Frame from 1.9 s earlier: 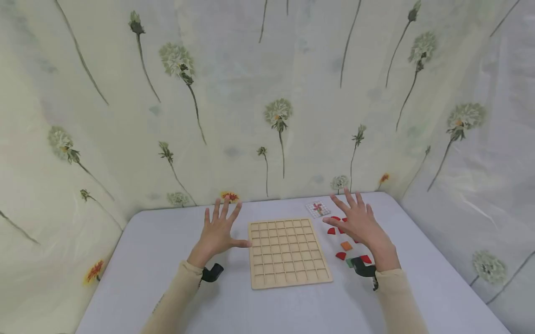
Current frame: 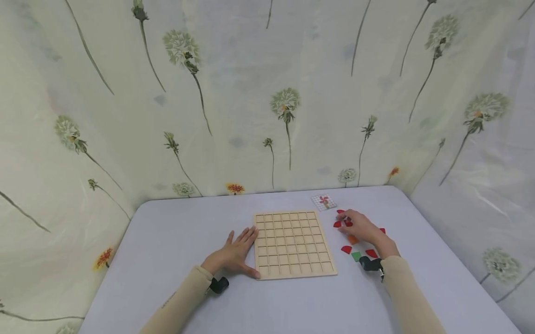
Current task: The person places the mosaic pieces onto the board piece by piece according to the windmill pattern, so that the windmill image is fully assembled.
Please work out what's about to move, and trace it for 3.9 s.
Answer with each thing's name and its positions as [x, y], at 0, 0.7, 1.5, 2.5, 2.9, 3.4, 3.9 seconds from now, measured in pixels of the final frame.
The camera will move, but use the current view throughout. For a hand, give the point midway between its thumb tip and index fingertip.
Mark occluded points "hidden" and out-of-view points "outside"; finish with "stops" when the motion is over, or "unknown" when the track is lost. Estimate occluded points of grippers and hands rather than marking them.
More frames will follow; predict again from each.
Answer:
red quarter-circle mosaic piece: [337, 225] [336, 224] [319, 217] [289, 219] [288, 222] stops
right hand: [345, 221] [345, 222] [329, 216] [300, 217] [298, 221] stops

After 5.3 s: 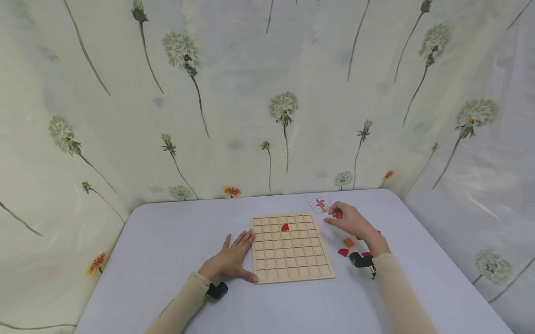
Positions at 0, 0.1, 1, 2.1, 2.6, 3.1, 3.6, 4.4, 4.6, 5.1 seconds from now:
red quarter-circle mosaic piece: hidden hidden [344, 225] [344, 227] [343, 228] [343, 226] [341, 226] [328, 218] [314, 219] [292, 229]
right hand: [335, 215] [341, 215] [351, 224] [349, 211] [353, 224] [349, 225] [348, 226] [336, 218] [323, 219] [303, 226]

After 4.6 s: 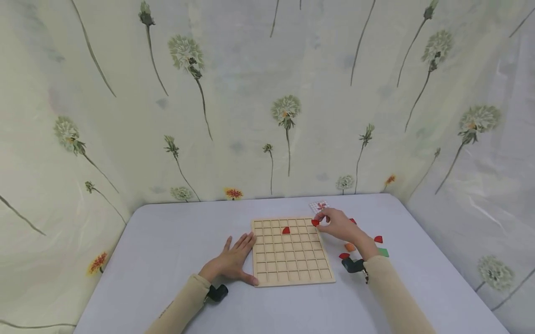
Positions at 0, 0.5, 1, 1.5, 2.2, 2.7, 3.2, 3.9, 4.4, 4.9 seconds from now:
red quarter-circle mosaic piece: [315, 223] [293, 232] [288, 237] stops
right hand: [324, 222] [304, 230] [297, 235] [299, 234] [297, 234] [296, 234] [302, 226] [337, 215] [347, 217] [347, 218]

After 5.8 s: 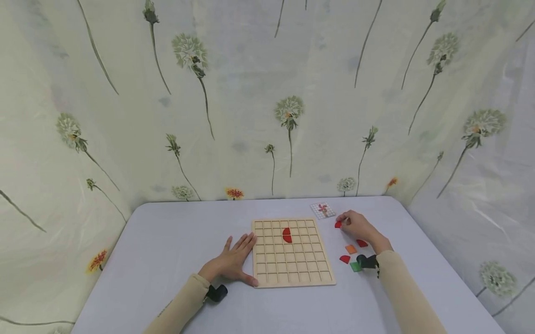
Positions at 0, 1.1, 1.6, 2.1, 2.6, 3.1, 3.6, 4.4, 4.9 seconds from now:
red quarter-circle mosaic piece: [339, 225] [309, 233] [299, 236] stops
right hand: [347, 222] [317, 230] [306, 234] [306, 235] [306, 235] [316, 225] [347, 215] [360, 221] [359, 223]

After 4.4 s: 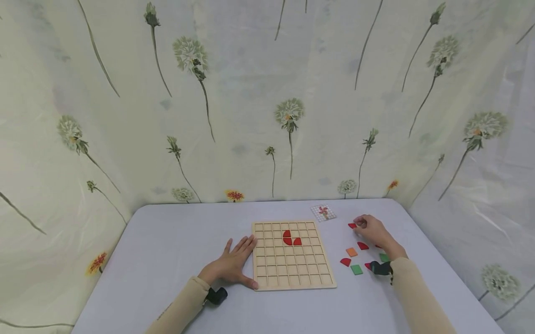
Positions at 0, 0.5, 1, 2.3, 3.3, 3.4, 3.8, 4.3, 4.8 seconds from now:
red quarter-circle mosaic piece: [353, 225] [352, 225] [351, 229] [349, 229] [345, 226] [345, 227] [344, 227] [334, 228] [316, 233]
right hand: [361, 224] [359, 225] [359, 227] [359, 220] [350, 226] [350, 226] [350, 227] [340, 227] [323, 232]

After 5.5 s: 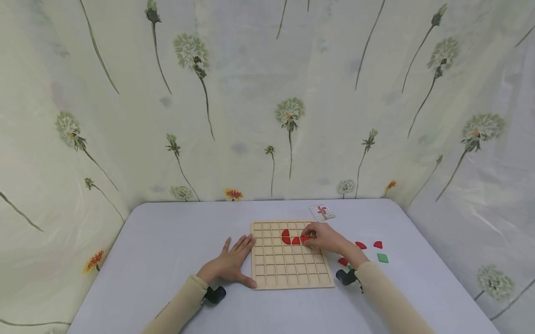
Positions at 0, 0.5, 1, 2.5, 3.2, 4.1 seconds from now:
right hand: [311, 237] [311, 237] [311, 238] [352, 254] [350, 256] [347, 251]

